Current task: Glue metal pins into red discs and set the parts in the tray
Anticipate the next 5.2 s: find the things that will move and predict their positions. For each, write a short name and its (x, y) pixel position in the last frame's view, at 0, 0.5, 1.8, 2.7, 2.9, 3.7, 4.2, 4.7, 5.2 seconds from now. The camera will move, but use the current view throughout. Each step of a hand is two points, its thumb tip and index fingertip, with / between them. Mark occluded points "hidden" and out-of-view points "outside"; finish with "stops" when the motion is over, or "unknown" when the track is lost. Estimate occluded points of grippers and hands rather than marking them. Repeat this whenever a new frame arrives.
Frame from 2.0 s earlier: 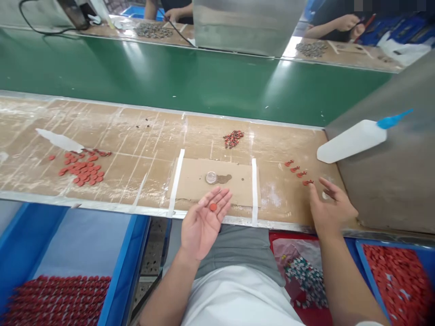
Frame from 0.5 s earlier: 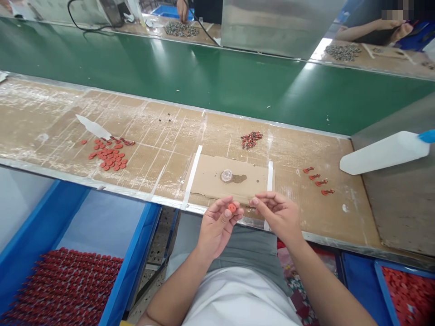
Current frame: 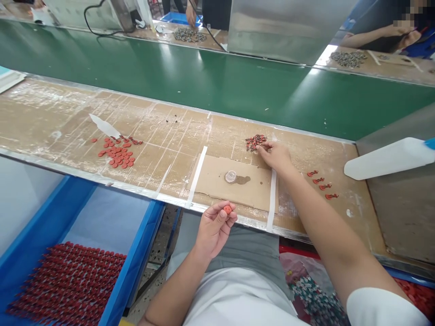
red disc: (228, 209) (226, 207) (224, 206) (212, 182) (214, 183) (213, 183) (219, 189) (226, 201) (225, 202)
red and metal pin: hidden hidden (253, 152) (243, 165) (236, 169) (231, 174) (248, 169) (241, 197) (235, 199)
left hand: (227, 210)/(227, 204) (224, 209)/(224, 203) (223, 208)/(223, 201) (211, 185)/(211, 179) (214, 185)/(213, 180) (212, 186)/(212, 180) (219, 191)/(218, 184) (224, 203)/(226, 195) (223, 203)/(225, 196)
right hand: (257, 146)/(260, 146) (255, 148)/(258, 151) (253, 155)/(253, 151) (242, 168)/(244, 161) (238, 172)/(238, 165) (232, 175)/(231, 173) (248, 170)/(248, 167) (240, 204)/(247, 193) (236, 207)/(241, 197)

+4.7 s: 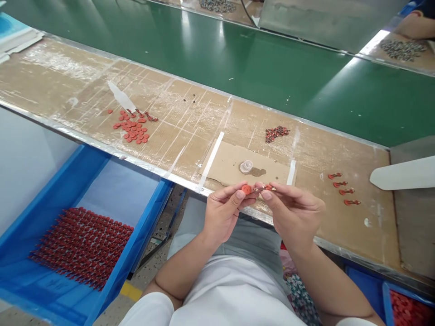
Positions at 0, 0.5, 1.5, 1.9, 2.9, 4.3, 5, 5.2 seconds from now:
red and metal pin: (264, 187) (256, 190) (251, 188) (250, 189) (255, 190) (258, 192) (258, 187) (258, 187)
left hand: (244, 191)/(246, 183) (243, 192)/(244, 184) (240, 190)/(241, 183) (241, 191)/(241, 184) (247, 196)/(244, 186) (250, 199)/(247, 191) (252, 200)/(247, 193) (250, 201)/(247, 196)
right hand: (262, 195)/(273, 184) (256, 197)/(265, 188) (250, 195)/(259, 186) (249, 196)/(256, 186) (252, 199)/(260, 189) (253, 195)/(260, 191) (253, 191)/(258, 184) (252, 191)/(257, 184)

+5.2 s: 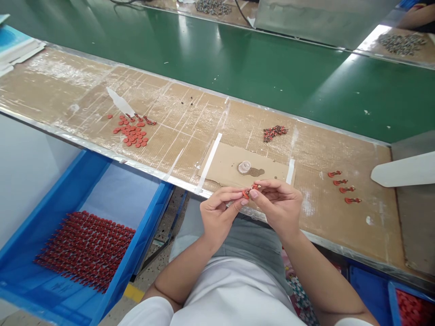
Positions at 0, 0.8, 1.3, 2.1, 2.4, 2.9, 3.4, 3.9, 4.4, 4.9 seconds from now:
red disc: (246, 195) (244, 208) (245, 208) (248, 212) (247, 210) (247, 195) (247, 197) (249, 199) (322, 208) (353, 202)
red and metal pin: (254, 187) (246, 196) (246, 197) (247, 202) (247, 202) (253, 190) (256, 193) (258, 194) (332, 215) (363, 212)
left hand: (247, 201)/(243, 196) (244, 209)/(242, 207) (244, 211)/(242, 209) (246, 214)/(247, 212) (246, 214)/(247, 212) (249, 208)/(243, 190) (248, 205)/(248, 194) (248, 206)/(250, 195) (228, 197)/(226, 188) (227, 189)/(224, 183)
right hand: (249, 192)/(253, 184) (243, 202)/(243, 193) (245, 203)/(246, 195) (247, 206)/(248, 197) (246, 207)/(246, 198) (254, 194)/(256, 188) (251, 198)/(259, 189) (251, 200)/(259, 192) (325, 211)/(332, 208) (352, 205)/(357, 204)

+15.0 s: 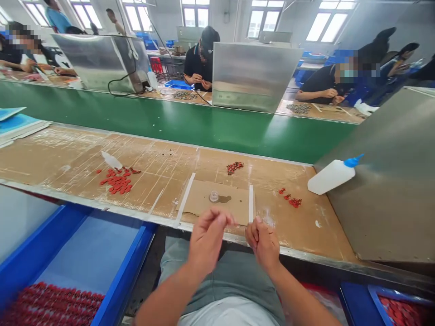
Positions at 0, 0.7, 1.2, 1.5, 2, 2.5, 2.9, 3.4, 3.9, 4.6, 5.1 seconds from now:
handful of red discs: (241, 263) (218, 221) (219, 224) (219, 223) (223, 223) (212, 216) (196, 210) (187, 203) (188, 195) stops
red and metal pin: hidden hidden hidden hidden hidden hidden hidden hidden (227, 180) (221, 185) (215, 189)
left hand: (218, 216)/(219, 214) (217, 210)/(224, 202) (217, 210)/(231, 204) (218, 213)/(224, 211) (220, 220)/(227, 216) (208, 214)/(212, 210) (193, 209)/(195, 206) (185, 203)/(186, 199) (187, 196)/(187, 192) (192, 197)/(191, 193) (191, 197)/(190, 192)
right hand: (259, 218)/(258, 241) (228, 217)/(220, 208) (222, 231)/(215, 222) (225, 228)/(222, 217) (228, 226)/(224, 219) (229, 191)/(230, 188) (226, 171)/(227, 170) (226, 175)/(224, 177) (227, 178)/(227, 176) (223, 187)/(223, 182) (217, 193)/(216, 188)

